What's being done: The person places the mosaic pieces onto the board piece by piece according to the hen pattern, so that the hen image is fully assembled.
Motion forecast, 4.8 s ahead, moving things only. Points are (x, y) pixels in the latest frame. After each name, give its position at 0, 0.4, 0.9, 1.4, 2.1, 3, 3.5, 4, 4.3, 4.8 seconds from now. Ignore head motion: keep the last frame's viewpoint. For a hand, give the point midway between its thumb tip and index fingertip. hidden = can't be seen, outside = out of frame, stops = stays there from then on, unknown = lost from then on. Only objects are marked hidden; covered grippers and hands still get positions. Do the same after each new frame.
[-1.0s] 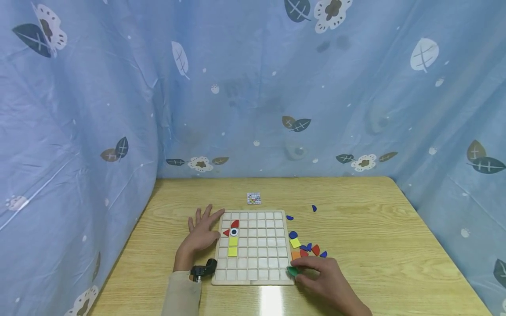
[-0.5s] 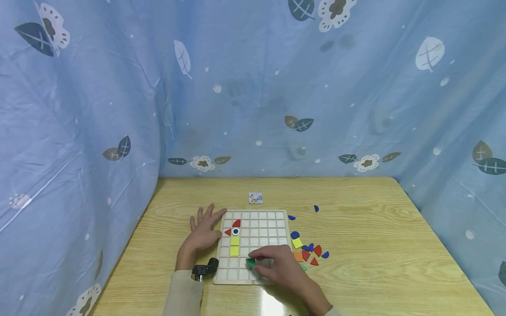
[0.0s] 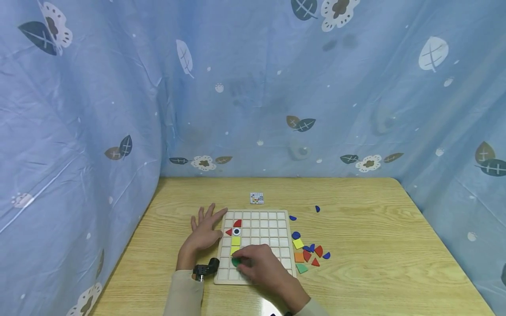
yellow square tile: (298, 243) (298, 243) (298, 243) (302, 240) (307, 236) (306, 235) (279, 245) (258, 254) (250, 259) (245, 262)
right hand: (235, 264) (233, 267) (251, 261) (294, 245) (312, 234) (309, 236) (282, 247) (261, 254) (251, 261) (246, 264)

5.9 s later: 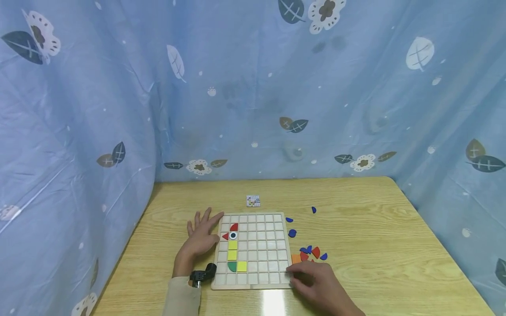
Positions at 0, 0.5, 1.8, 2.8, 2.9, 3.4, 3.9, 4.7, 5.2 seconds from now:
green quarter-circle tile: (303, 271) (306, 274) (306, 275) (301, 281) (299, 279) (275, 268) (254, 266) stops
right hand: (290, 279) (303, 280) (302, 278) (299, 285) (297, 282) (274, 270) (252, 267) (249, 266) (276, 267)

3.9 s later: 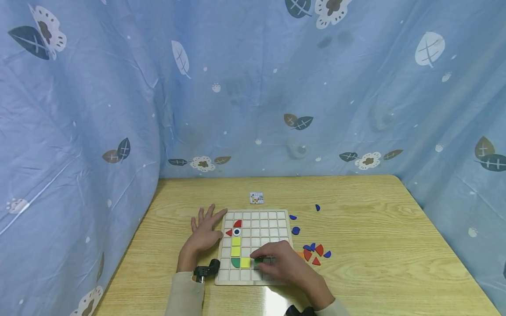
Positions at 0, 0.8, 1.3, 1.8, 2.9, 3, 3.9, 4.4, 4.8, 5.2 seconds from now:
red quarter-circle tile: (308, 255) (308, 255) (308, 256) (308, 258) (307, 260) (304, 259) (258, 247) (248, 250) stops
right hand: (256, 264) (252, 263) (279, 264) (309, 267) (309, 264) (306, 262) (259, 248) (247, 251) (244, 252) (245, 256)

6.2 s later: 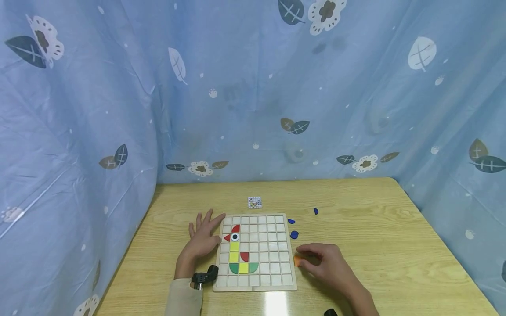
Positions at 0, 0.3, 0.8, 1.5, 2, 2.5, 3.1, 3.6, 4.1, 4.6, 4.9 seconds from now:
orange square tile: (297, 261) (298, 261) (298, 259) (276, 249) (259, 253) (253, 256) stops
right hand: (299, 260) (302, 263) (301, 261) (278, 250) (261, 253) (255, 257) (263, 255) (300, 252) (322, 257) (318, 257) (317, 256)

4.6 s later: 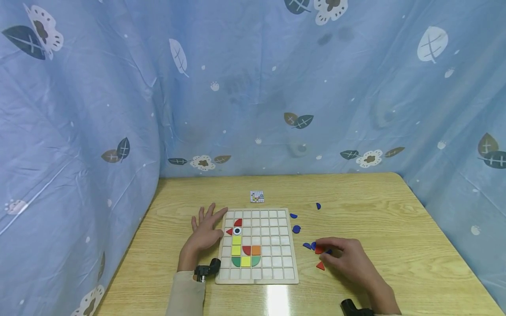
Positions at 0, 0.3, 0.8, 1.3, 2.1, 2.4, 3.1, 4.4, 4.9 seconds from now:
red quarter-circle tile: (319, 249) (318, 249) (316, 249) (309, 245) (272, 248) (267, 249) stops
right hand: (321, 253) (319, 252) (317, 252) (309, 248) (269, 249) (264, 252) (260, 252) (280, 255) (316, 267)

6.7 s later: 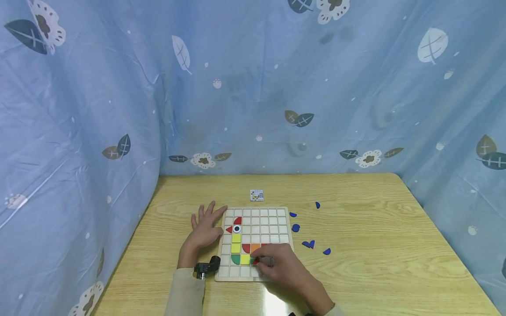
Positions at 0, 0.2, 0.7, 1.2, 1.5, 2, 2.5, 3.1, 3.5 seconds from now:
red triangle tile: (257, 261) (250, 264) (244, 272) stops
blue semicircle tile: (327, 252) (327, 252) (327, 252) (327, 252) (327, 252) (327, 252) (327, 252) (324, 250) (297, 240)
right hand: (256, 265) (248, 268) (241, 276) (242, 279) (258, 268) (307, 253) (328, 253) (322, 253) (298, 241)

